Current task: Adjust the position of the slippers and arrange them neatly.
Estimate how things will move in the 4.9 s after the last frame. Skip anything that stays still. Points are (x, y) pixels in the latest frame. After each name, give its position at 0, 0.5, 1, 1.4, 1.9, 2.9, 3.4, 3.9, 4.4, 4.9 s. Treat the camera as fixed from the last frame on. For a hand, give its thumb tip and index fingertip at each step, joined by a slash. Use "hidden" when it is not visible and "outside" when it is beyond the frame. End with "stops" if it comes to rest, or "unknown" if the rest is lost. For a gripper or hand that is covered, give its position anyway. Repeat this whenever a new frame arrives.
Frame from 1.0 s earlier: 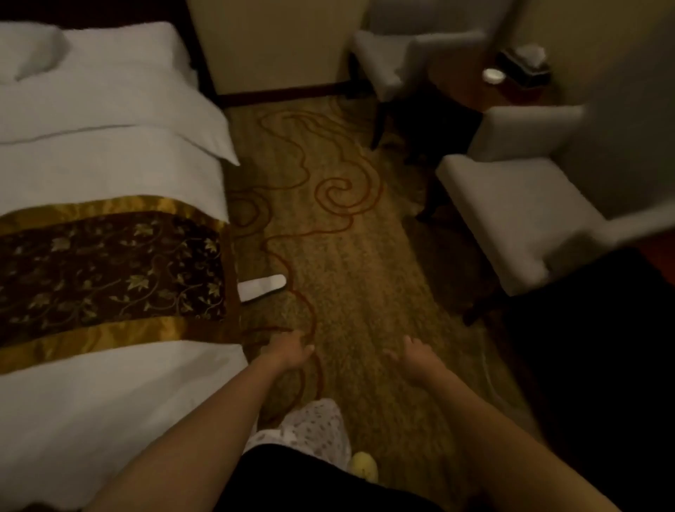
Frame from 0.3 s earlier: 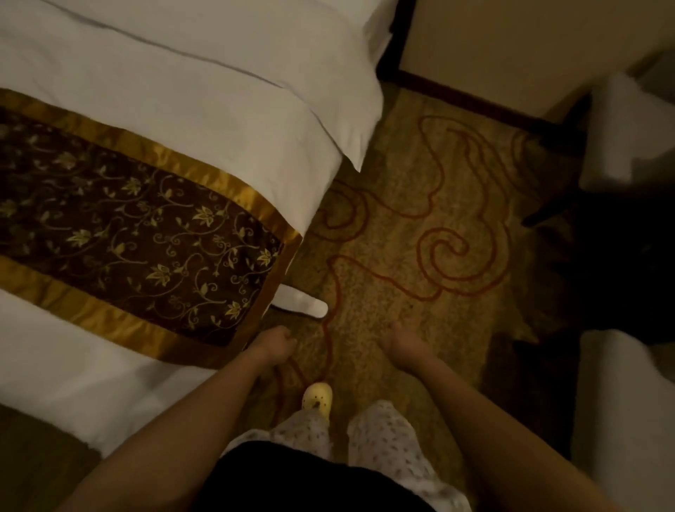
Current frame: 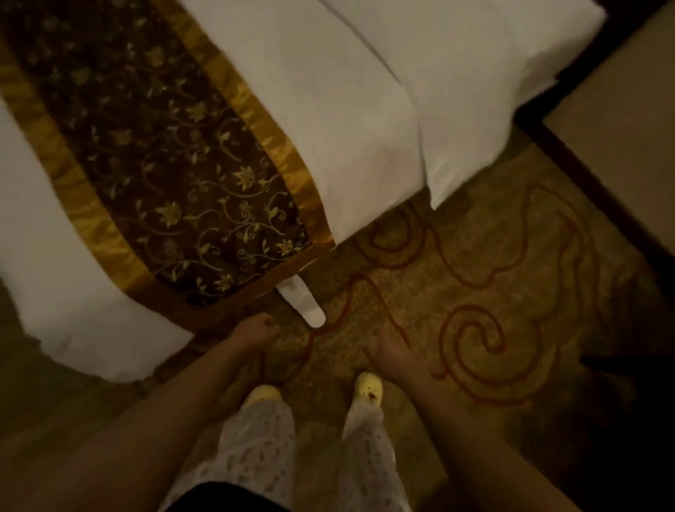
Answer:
white slipper: (299, 299) (299, 299) (304, 299) (324, 279) stops
white slipper: hidden hidden hidden (303, 301) (302, 304) (288, 303) stops
left hand: (277, 328)/(271, 323) (298, 311)/(294, 312) (298, 304)/(296, 306) (297, 304)/(293, 302) (299, 309)/(307, 308) (286, 323)/(283, 318) (288, 325)/(285, 328) (285, 304)/(277, 297) (306, 271)/(292, 261) (308, 286)/(297, 280)
right hand: (365, 346)/(375, 335) (321, 304)/(326, 300) (302, 300)/(312, 286) (323, 278)/(332, 270) (296, 292)/(292, 292) (295, 299)/(300, 286) (294, 303)/(294, 293) (315, 288)/(330, 268) (321, 298)/(322, 271) (329, 281)/(336, 260)

